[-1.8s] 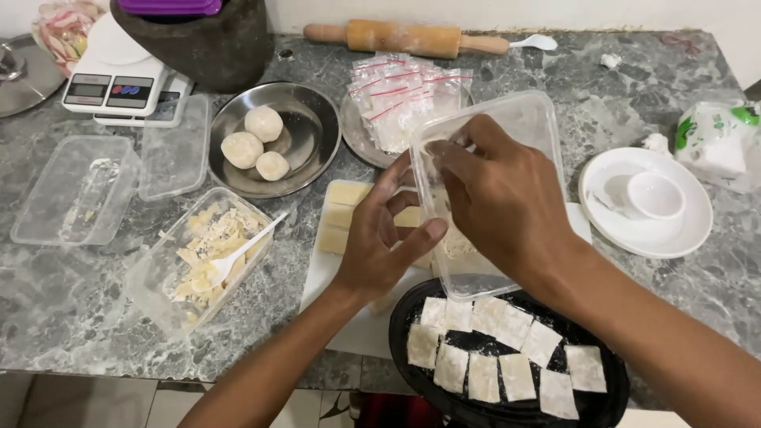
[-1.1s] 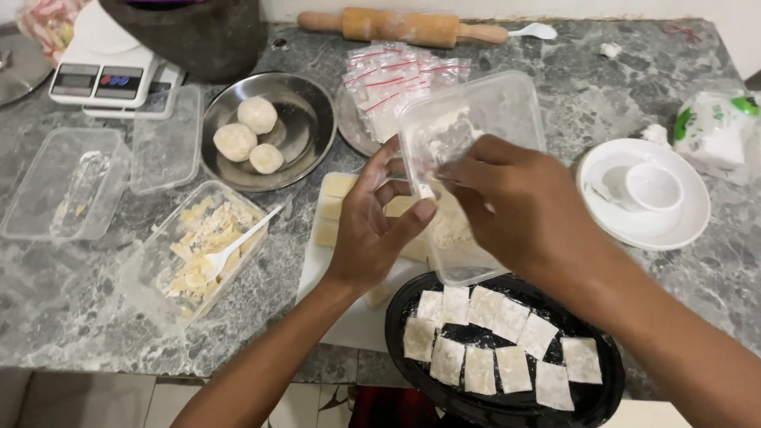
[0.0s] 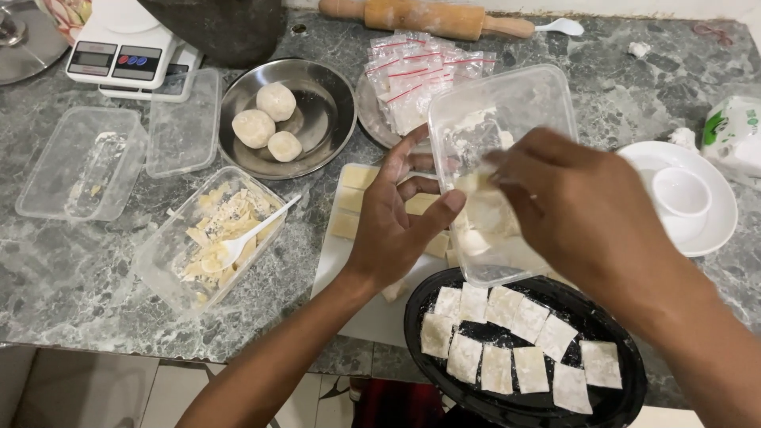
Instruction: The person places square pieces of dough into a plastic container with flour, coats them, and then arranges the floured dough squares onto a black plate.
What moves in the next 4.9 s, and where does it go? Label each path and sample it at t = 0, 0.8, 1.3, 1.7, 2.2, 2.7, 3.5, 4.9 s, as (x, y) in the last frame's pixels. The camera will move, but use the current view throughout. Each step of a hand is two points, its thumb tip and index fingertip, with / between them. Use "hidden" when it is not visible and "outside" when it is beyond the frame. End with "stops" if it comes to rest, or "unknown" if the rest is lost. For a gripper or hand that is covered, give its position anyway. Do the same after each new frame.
clear plastic container with flour: (504, 172) (509, 181) (507, 179) (500, 175) (509, 184) (512, 183) (482, 163) (462, 137)
square piece of dough: (480, 178) (472, 224) (497, 165) (480, 207) (484, 219) (492, 201) (562, 313) (575, 323)
square piece of dough: hidden hidden hidden hidden hidden hidden (558, 271) (624, 198)
left hand: (454, 195)/(424, 128) (457, 199)/(424, 127) (460, 196)/(423, 130) (454, 190)/(420, 132) (462, 202)/(422, 129) (466, 201)/(425, 132) (446, 182)/(401, 128) (425, 162)/(374, 119)
right hand: (507, 183)/(481, 164) (486, 245)/(477, 226) (506, 164)/(503, 164) (506, 229)/(489, 219) (496, 220)/(493, 217) (497, 204)/(489, 196) (572, 325)/(577, 317) (631, 197)/(630, 193)

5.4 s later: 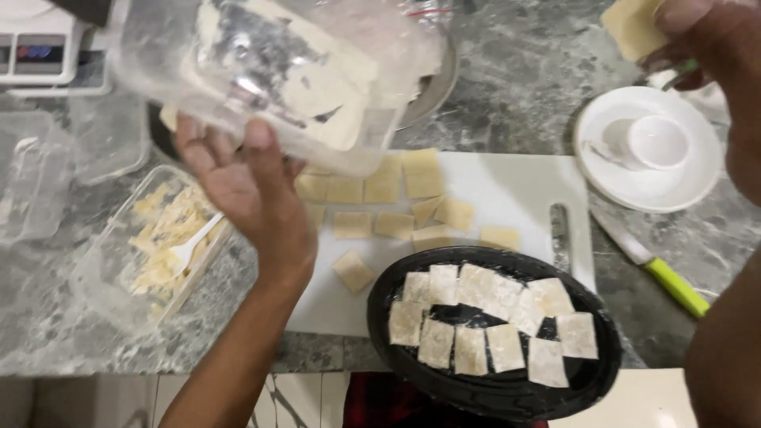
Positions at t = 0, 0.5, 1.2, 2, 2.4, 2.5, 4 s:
clear plastic container with flour: (268, 71) (394, 99) (455, 143) (469, 168) (464, 163) (460, 161) (457, 155)
square piece of dough: (635, 26) (582, 56) (434, 183) (434, 169) (429, 166) (434, 158) (452, 177)
left hand: (255, 129)/(188, 102) (354, 136)/(290, 83) (399, 176)/(342, 97) (416, 187)/(355, 104) (409, 179)/(352, 107) stops
right hand: (686, 6)/(655, 23) (599, 47)/(597, 51) (437, 161)/(429, 137) (441, 193)/(438, 169) (448, 168)/(444, 156) (443, 144)/(450, 135) (446, 191)/(458, 189)

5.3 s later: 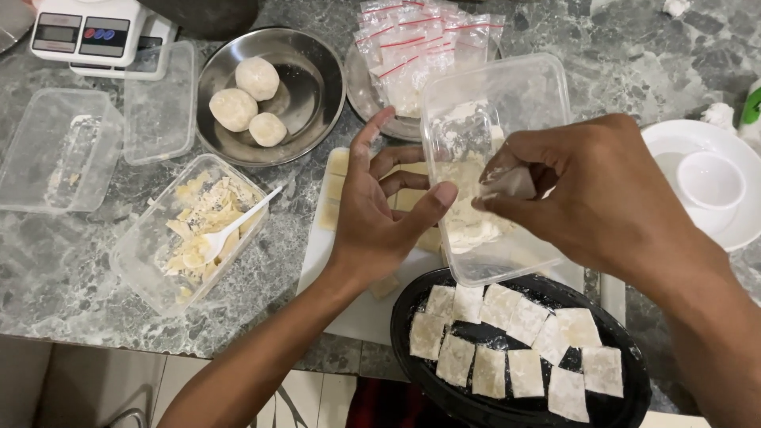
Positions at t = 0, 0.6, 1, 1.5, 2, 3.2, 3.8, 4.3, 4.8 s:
clear plastic container with flour: (497, 166) (496, 164) (480, 149) (472, 149) (477, 150) (451, 123) (449, 118) (471, 138) (487, 156)
square piece of dough: (508, 184) (510, 167) (544, 159) (561, 296) (548, 299) stops
square piece of dough: hidden hidden hidden hidden hidden (489, 235) (581, 158) (455, 196) (461, 203)
left hand: (446, 187)/(389, 109) (442, 183)/(385, 110) (433, 175)/(372, 106) (425, 167)/(368, 101) (428, 170)/(373, 102) (400, 157)/(344, 93) (400, 154)/(342, 90) (422, 167)/(363, 98) (434, 180)/(376, 100)
right hand: (480, 205)/(499, 193) (493, 185)/(494, 154) (537, 164)/(544, 129) (588, 312)/(559, 286) (570, 309)/(566, 295) (492, 248)/(492, 218) (591, 148)/(580, 146) (482, 167)/(473, 151) (446, 179)/(452, 173)

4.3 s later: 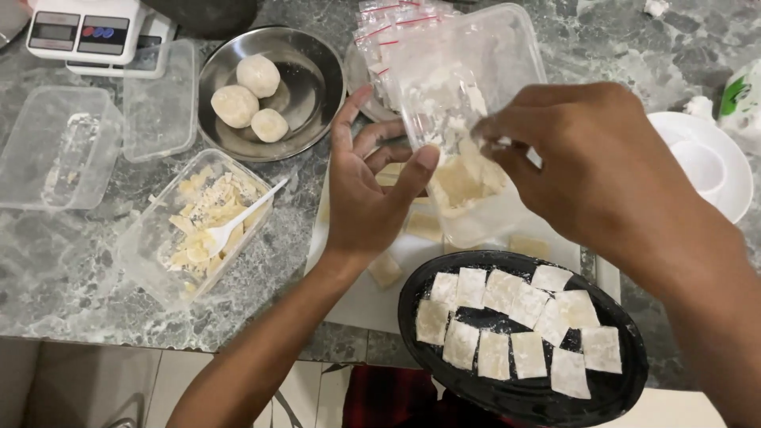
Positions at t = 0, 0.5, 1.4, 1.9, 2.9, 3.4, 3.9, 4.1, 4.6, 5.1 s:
clear plastic container with flour: (473, 125) (489, 141) (494, 148) (489, 144) (498, 162) (491, 161) (499, 166) stops
square piece of dough: (459, 181) (463, 190) (464, 177) (477, 159) (494, 169) (503, 160) (510, 142) (495, 159) (497, 170) (497, 162)
left hand: (429, 151)/(368, 90) (441, 164)/(380, 91) (440, 161)/(378, 90) (434, 156)/(380, 94) (445, 169)/(390, 98) (444, 166)/(389, 97) (448, 173)/(393, 101) stops
right hand: (485, 152)/(476, 137) (449, 167)/(455, 161) (483, 188)/(465, 169) (506, 161)/(485, 132) (505, 169)/(482, 154) (486, 174)/(520, 182) (491, 154)/(494, 163) (491, 176)/(491, 110) (483, 197)/(461, 157) (478, 185)/(473, 166)

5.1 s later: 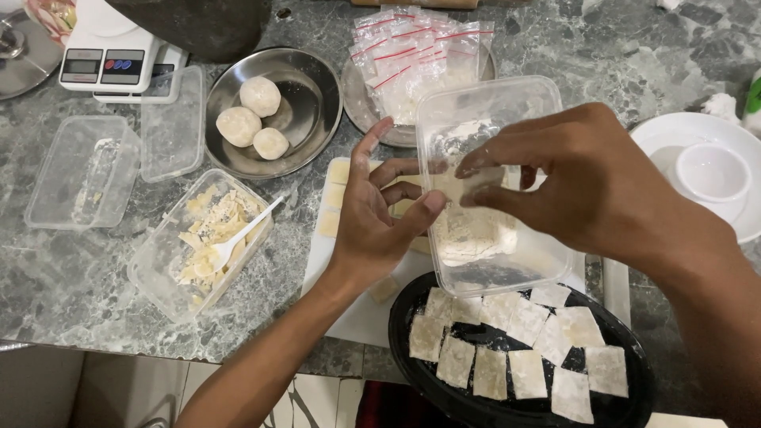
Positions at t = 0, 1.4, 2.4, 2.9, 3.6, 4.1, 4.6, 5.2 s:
clear plastic container with flour: (493, 184) (497, 186) (450, 149) (426, 128) (418, 122) (442, 129) (459, 146) (483, 172)
square piece of dough: (482, 182) (475, 181) (507, 284) (495, 286) stops
square piece of dough: hidden hidden hidden hidden hidden (524, 117) (449, 207) (457, 171)
left hand: (436, 194)/(389, 120) (440, 195)/(387, 122) (394, 170)/(345, 104) (363, 153)/(306, 96) (366, 154)/(305, 96) (388, 164)/(332, 101) (406, 175)/(351, 105) (417, 185)/(372, 110)
right hand: (465, 205)/(458, 186) (463, 199)/(471, 169) (536, 290)/(500, 264) (504, 301)/(485, 255) (470, 184)/(467, 171) (548, 115)/(542, 108) (452, 216)/(437, 193) (458, 154)/(458, 145)

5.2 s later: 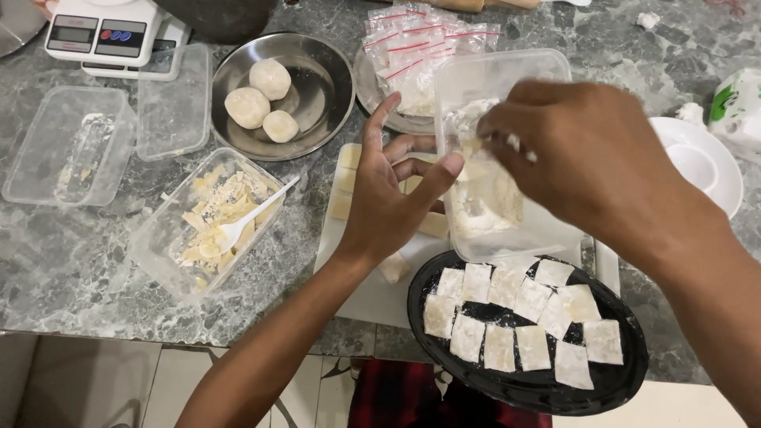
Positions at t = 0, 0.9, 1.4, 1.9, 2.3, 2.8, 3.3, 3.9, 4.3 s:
clear plastic container with flour: (508, 155) (510, 158) (510, 158) (510, 159) (508, 158) (508, 158) (504, 155) (507, 155) (519, 171)
square piece of dough: (480, 155) (478, 208) (501, 165) (505, 156) (499, 152) (506, 139) (483, 168) (478, 190) (483, 188)
right hand: (483, 138)/(481, 130) (471, 223)/(467, 198) (507, 162)/(498, 149) (511, 154)/(519, 113) (532, 151)/(485, 130) (520, 143)/(518, 149) (504, 170)/(498, 161) (500, 192)/(479, 174) (479, 201)/(479, 164)

